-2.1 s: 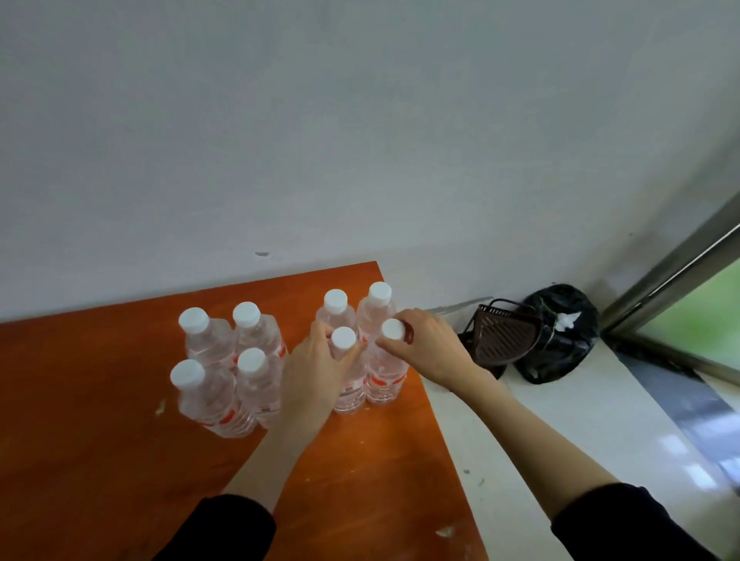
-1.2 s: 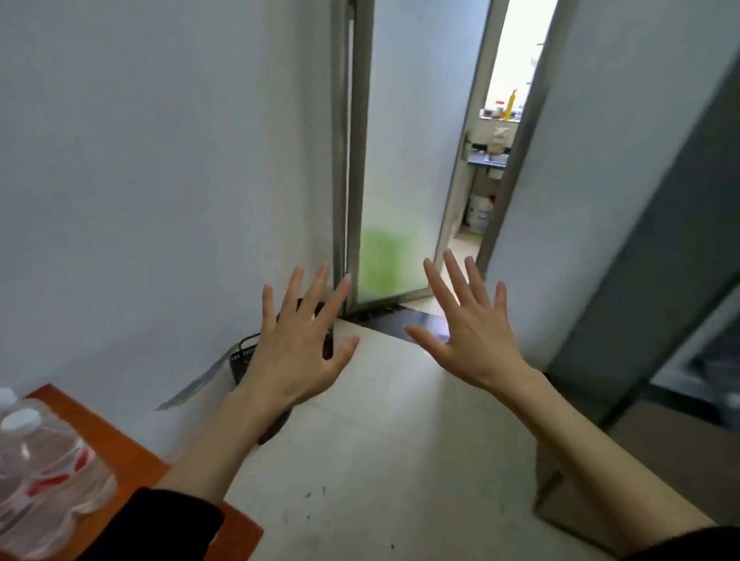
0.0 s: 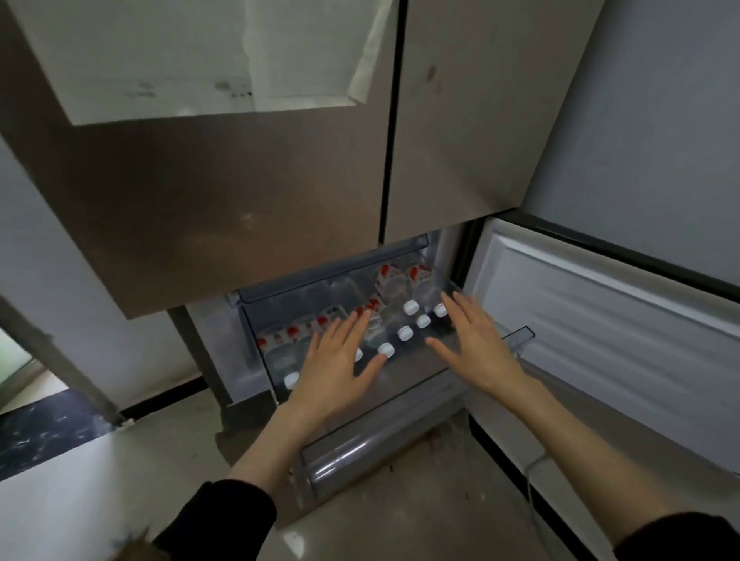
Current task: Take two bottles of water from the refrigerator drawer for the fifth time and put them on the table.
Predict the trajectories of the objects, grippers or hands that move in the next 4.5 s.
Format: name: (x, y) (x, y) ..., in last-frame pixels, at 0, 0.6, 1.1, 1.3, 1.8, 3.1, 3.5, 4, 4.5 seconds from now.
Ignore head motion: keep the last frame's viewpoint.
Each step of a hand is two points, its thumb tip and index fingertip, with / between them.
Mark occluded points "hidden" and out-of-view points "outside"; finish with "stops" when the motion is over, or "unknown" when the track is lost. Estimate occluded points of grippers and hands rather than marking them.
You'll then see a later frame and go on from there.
clear water bottle with white cap and red label: (425, 287) (429, 281) (420, 282) (425, 276) (444, 272) hidden hidden hidden hidden
left hand: (383, 351)/(368, 306) (409, 296)/(411, 301) (405, 294)/(402, 301) (389, 288)/(382, 301) (388, 272)/(373, 282) unknown
right hand: (425, 336)/(441, 291) (441, 302)/(442, 304) (431, 305)/(439, 292) (433, 298)/(442, 283) (442, 252)/(451, 244) unknown

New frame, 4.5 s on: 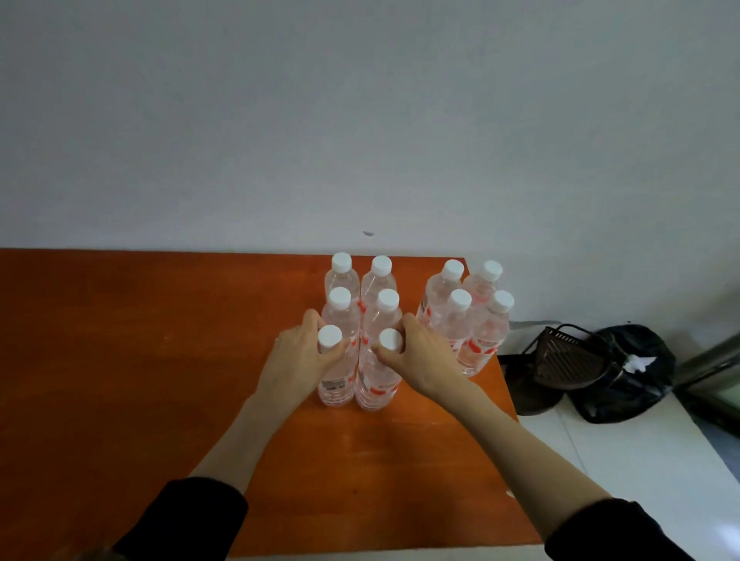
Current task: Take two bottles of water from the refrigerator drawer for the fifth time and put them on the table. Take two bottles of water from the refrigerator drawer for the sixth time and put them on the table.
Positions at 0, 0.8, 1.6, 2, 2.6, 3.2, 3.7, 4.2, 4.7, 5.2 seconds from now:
clear water bottle with white cap and red label: (379, 374) (374, 358) stops
left hand: (348, 339)/(328, 331) (390, 315)/(373, 293) unknown
right hand: (371, 343)/(391, 326) (429, 324)/(442, 301) unknown

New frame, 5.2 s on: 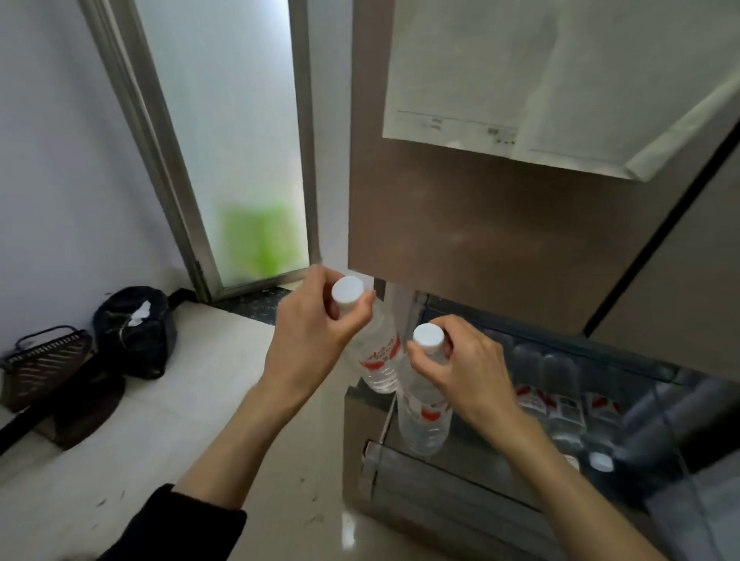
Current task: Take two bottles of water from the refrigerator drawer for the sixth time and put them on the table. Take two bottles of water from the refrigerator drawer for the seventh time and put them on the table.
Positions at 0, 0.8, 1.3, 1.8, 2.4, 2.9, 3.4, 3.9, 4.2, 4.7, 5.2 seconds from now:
clear water bottle with white cap and red label: (372, 340) outside outside outside outside outside stops
clear water bottle with white cap and red label: (424, 397) outside outside outside outside outside stops
left hand: (370, 292)/(347, 291) outside outside outside outside outside outside (214, 493)/(246, 403) (416, 430)/(436, 371) (498, 425)/(487, 394) (500, 428)/(487, 423)
right hand: (403, 344)/(421, 330) outside outside outside outside outside outside (251, 529)/(330, 462) (454, 449)/(514, 410) (528, 441)/(541, 442) (517, 435)/(530, 457)

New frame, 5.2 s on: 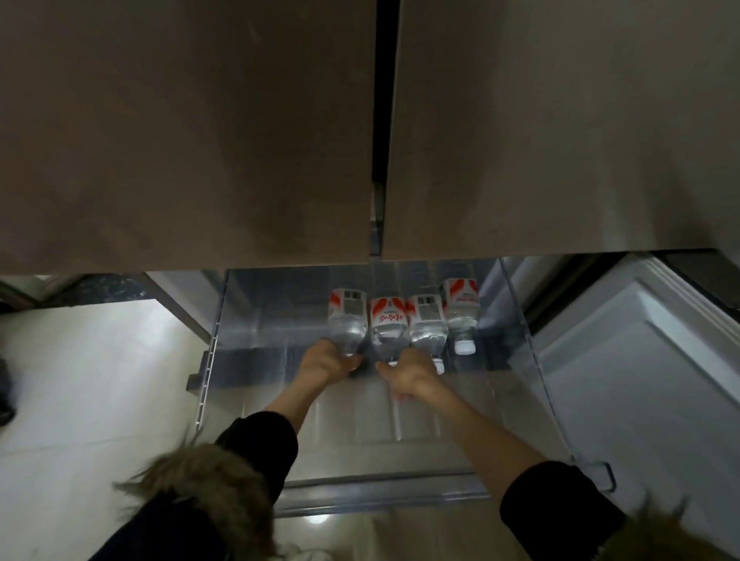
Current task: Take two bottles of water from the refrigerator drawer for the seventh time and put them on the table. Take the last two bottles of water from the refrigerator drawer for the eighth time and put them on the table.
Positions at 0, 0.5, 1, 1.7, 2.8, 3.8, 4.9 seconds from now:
clear water bottle with white cap and red label: (347, 319) (300, 348) (86, 525) hidden hidden hidden hidden
clear water bottle with white cap and red label: (388, 324) (384, 335) (290, 438) hidden hidden hidden hidden
left hand: (361, 359)/(351, 355) (285, 335)/(259, 334) (22, 431)/outside unknown
right hand: (378, 360)/(392, 382) (396, 330)/(428, 324) (234, 393)/(284, 376) unknown

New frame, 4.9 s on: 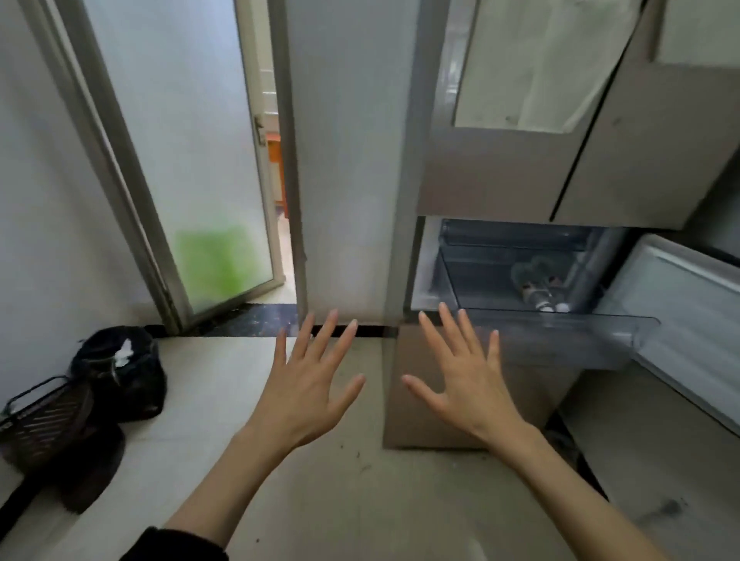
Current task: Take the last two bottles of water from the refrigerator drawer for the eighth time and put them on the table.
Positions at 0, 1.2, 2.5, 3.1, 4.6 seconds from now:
clear water bottle with white cap and red label: (533, 289) (556, 274) (573, 257) (609, 221) outside
clear water bottle with white cap and red label: (554, 289) (558, 286) (592, 286) (582, 244) outside
left hand: (363, 374)/(355, 317) (550, 303)/(536, 306) (552, 250)/(539, 250) (535, 185)/(508, 196) outside
right hand: (407, 375)/(425, 307) (565, 296)/(567, 303) (593, 251)/(604, 254) (554, 201)/(558, 202) outside

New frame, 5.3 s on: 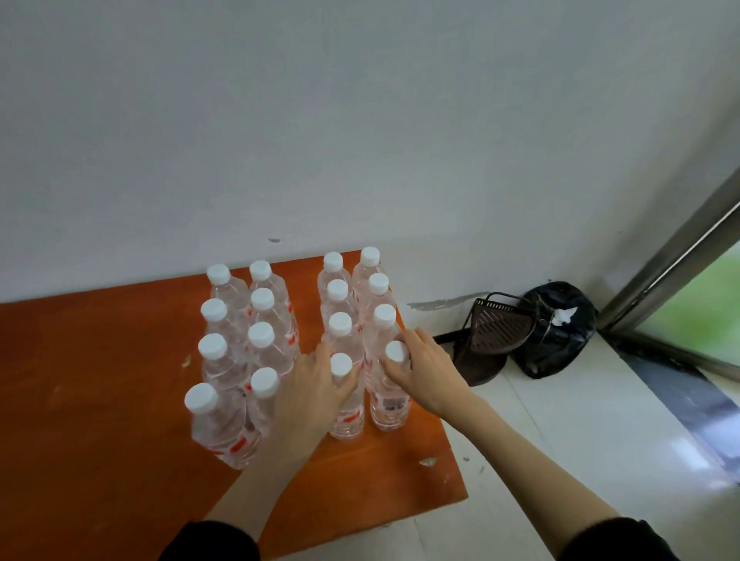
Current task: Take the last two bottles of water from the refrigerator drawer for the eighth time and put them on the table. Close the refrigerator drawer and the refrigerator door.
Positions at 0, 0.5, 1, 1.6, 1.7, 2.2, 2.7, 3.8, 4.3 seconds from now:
clear water bottle with white cap and red label: (346, 403) (352, 439) hidden hidden hidden hidden hidden hidden hidden
clear water bottle with white cap and red label: (390, 392) (399, 411) hidden hidden hidden hidden hidden hidden hidden
left hand: (358, 361)/(333, 344) (432, 357)/(417, 318) unknown
right hand: (377, 353)/(390, 336) (457, 367)/(474, 336) unknown

